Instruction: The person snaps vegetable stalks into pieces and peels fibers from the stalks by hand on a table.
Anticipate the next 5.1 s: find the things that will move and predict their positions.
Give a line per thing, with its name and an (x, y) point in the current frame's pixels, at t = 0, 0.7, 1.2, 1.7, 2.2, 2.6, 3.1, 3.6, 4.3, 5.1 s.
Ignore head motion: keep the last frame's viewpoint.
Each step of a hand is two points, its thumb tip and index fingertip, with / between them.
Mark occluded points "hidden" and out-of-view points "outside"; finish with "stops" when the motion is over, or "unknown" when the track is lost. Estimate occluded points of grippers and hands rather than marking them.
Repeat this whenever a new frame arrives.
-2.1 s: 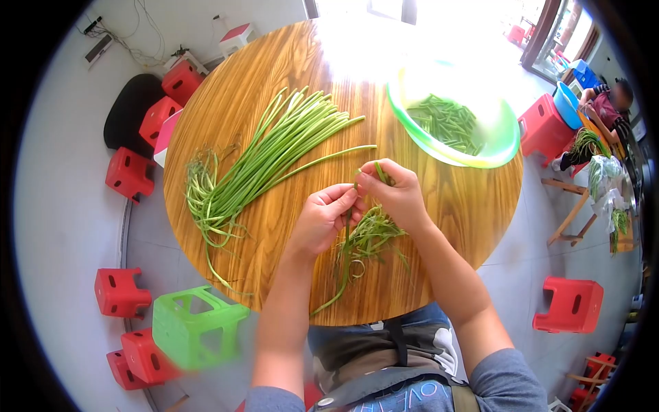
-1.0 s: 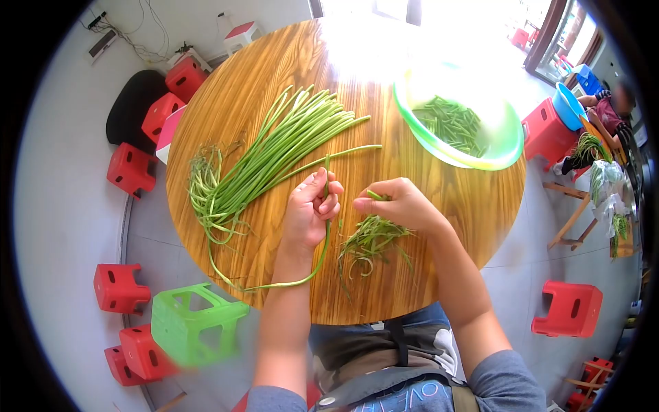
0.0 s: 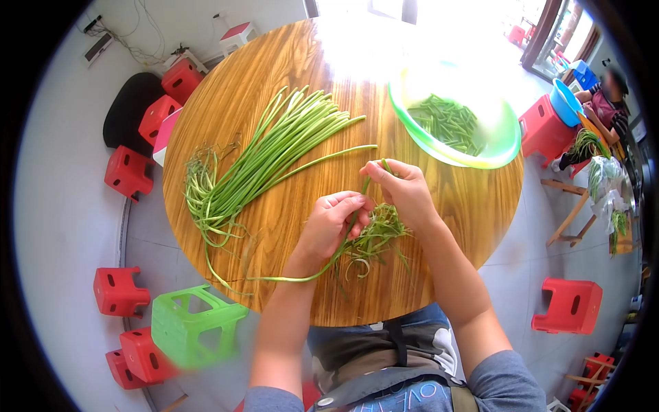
green garlic scape stalk: (336, 255) (328, 259) (324, 252) (321, 247) (329, 249) (310, 232) (326, 247) (337, 242) (314, 232) (354, 238)
bunch of short green stalk pieces: (387, 168) (379, 180) (373, 189) (393, 186) (388, 179) (376, 204) (384, 177) (390, 171) (383, 182) (388, 184)
left hand: (360, 197)/(370, 207) (334, 190)/(343, 202) (343, 190)/(353, 203) (334, 183)/(354, 186) (351, 190)/(363, 197) (284, 170)/(297, 163) (338, 179)/(350, 187) (357, 196)/(368, 203) (327, 182)/(341, 187) (363, 198)/(371, 202)
right hand: (371, 169)/(367, 174) (352, 210)/(340, 199) (360, 185)/(358, 175) (386, 161)/(377, 165) (363, 179)/(363, 178) (356, 222)/(358, 220) (360, 177)/(357, 180) (370, 170)/(369, 169) (368, 174)/(368, 170) (370, 175)/(371, 169)

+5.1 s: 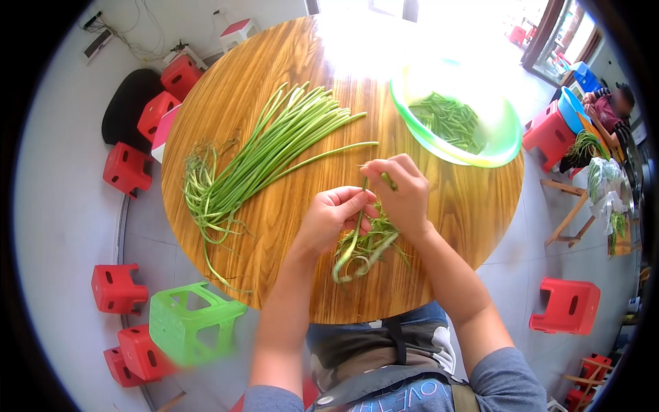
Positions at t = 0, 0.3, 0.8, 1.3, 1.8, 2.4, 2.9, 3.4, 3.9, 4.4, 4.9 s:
green garlic scape stalk: (355, 235) (361, 237) (348, 203) (321, 213) (325, 217) (342, 231) (346, 240) (347, 242) (326, 232) (334, 236) (333, 234)
left hand: (364, 194)/(372, 199) (359, 192)/(369, 194) (329, 176)/(340, 181) (316, 170)/(330, 174) (335, 175)/(346, 180) (360, 194)/(368, 199) (353, 188)/(358, 187) (355, 189)/(355, 188) (336, 174)/(345, 168) (359, 188)/(361, 178) (338, 181)/(343, 182)
right hand: (372, 172)/(373, 165) (371, 173)/(374, 166) (358, 184)/(360, 187) (362, 184)/(365, 180) (365, 181)/(373, 179) (370, 169)/(370, 170) (369, 167)/(372, 179) (363, 173)/(363, 186) (378, 173)/(370, 186) (374, 169)/(355, 174) (355, 179)/(350, 172)

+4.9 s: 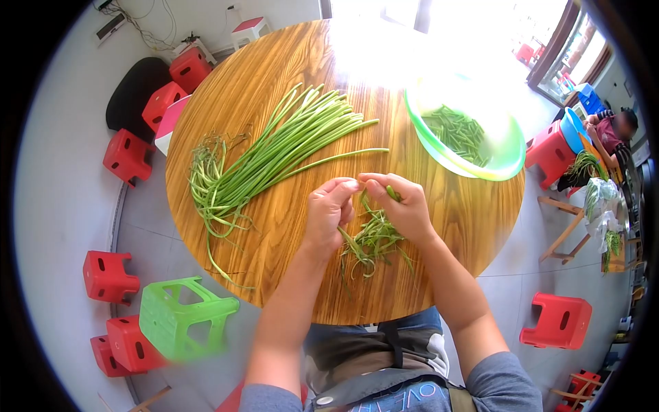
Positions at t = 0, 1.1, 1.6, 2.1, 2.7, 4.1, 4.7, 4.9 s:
green garlic scape stalk: (345, 235) (338, 239) (341, 213) (328, 216) (351, 206) (336, 206) (360, 195) (370, 191)
left hand: (353, 183)/(358, 185) (354, 181)/(366, 185) (325, 167)/(369, 180) (293, 164)/(355, 164) (346, 173)/(375, 183) (323, 171)/(333, 173) (356, 189)/(369, 190) (364, 194)/(375, 194)
right hand: (371, 182)/(365, 175) (362, 194)/(356, 180) (379, 185)/(382, 186) (391, 205)/(393, 195) (376, 182)/(374, 186) (390, 219)/(385, 202) (383, 165)/(374, 171) (387, 161)/(378, 166)

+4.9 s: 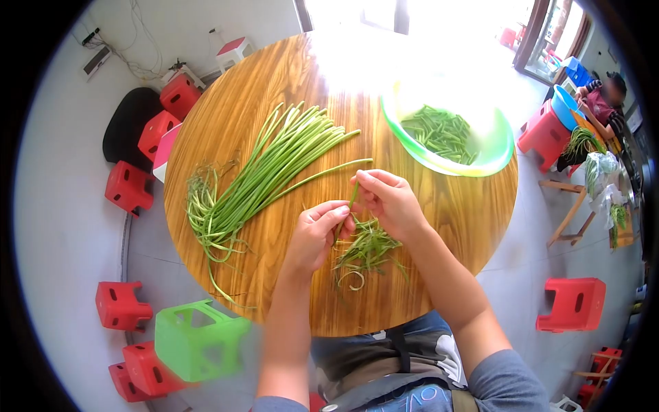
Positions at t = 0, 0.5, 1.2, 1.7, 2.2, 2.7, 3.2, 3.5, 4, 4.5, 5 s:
green garlic scape stalk: (350, 206) (345, 207) (320, 227) (343, 215) (348, 212) (345, 223) (304, 199) (323, 205) (340, 215) (336, 216) (335, 212)
left hand: (344, 210)/(356, 209) (343, 205)/(352, 208) (304, 191)/(320, 186) (345, 207)/(353, 203) (347, 207)/(361, 214) (342, 204)/(355, 214) (293, 189)/(308, 184) (313, 193)/(329, 202) (337, 200)/(351, 210) (336, 205)/(346, 214) (335, 206)/(343, 214)
right hand: (364, 174)/(356, 181) (355, 187)/(352, 189) (359, 183)/(362, 178) (352, 188)/(350, 182) (351, 190)/(348, 190) (351, 192)/(355, 185) (341, 234)/(343, 230) (347, 219)/(357, 218) (351, 189)/(349, 195) (345, 204)/(342, 197) (344, 199)/(344, 194)

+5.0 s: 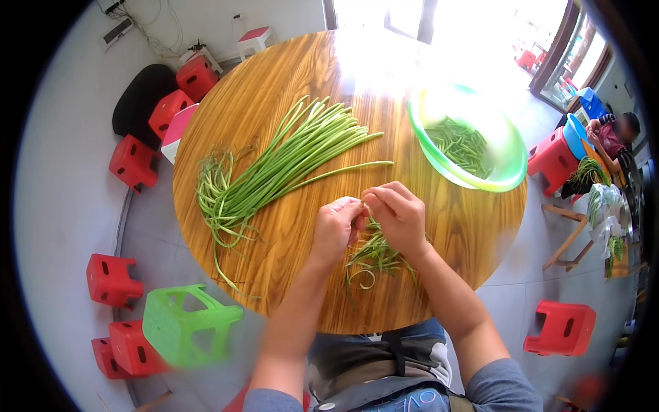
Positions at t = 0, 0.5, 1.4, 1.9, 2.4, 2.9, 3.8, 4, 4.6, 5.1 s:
green garlic scape stalk: (359, 208) (369, 208) (374, 205) (347, 201) (375, 207) (371, 206) (382, 218) (383, 214) (391, 230) hidden
green garlic scape stalk: (329, 173) (329, 173) (329, 173) (329, 173) (329, 173) (329, 173) (329, 173) (329, 173) (329, 173) (304, 200)
left hand: (359, 202)/(366, 212) (364, 212)/(370, 211) (373, 203)/(377, 210) (340, 198)/(348, 204) (373, 209)/(377, 219) (371, 207)/(371, 209) (385, 226)/(383, 219) (385, 216)/(383, 206) (404, 234)/(397, 214) (344, 192)/(339, 172)
right hand: (370, 197)/(370, 191) (380, 189)/(375, 196) (382, 191)/(381, 188) (370, 200)/(369, 197) (380, 192)/(384, 205) (384, 191)/(380, 185) (392, 215)/(391, 225) (397, 212)/(398, 226) (401, 170)/(399, 162) (384, 193)/(382, 183)

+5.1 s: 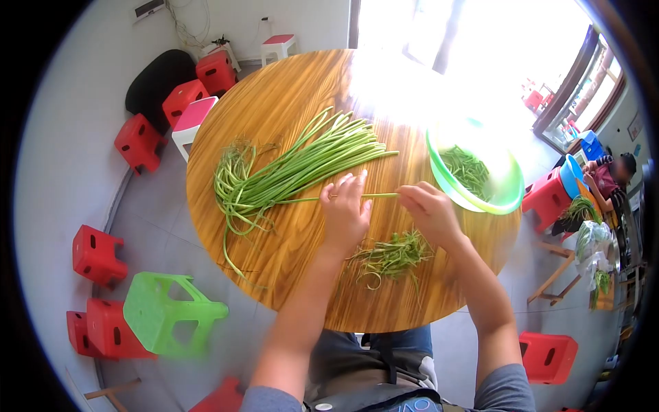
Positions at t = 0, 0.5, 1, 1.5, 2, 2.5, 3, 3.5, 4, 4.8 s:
green garlic scape stalk: (324, 199) (432, 181) (336, 264) (380, 274) (363, 272) (361, 271) (358, 272) (361, 269) (358, 271) (352, 255)
left hand: (367, 195)/(366, 177) (275, 171)/(281, 167) (393, 210)/(404, 225) (402, 212)/(408, 215) (389, 207)/(396, 212) (382, 199)/(388, 201) (383, 194)/(383, 192) (387, 195)/(387, 200) (389, 207)/(393, 217) (369, 190)/(379, 188)
right hand: (404, 200)/(403, 190) (543, 184)/(536, 174) (412, 213)/(406, 207) (417, 180)/(407, 182) (408, 185)/(398, 188) (398, 200)/(398, 193) (415, 183)/(409, 184) (398, 193)/(391, 196) (396, 197)/(394, 191) (426, 178)/(421, 183)

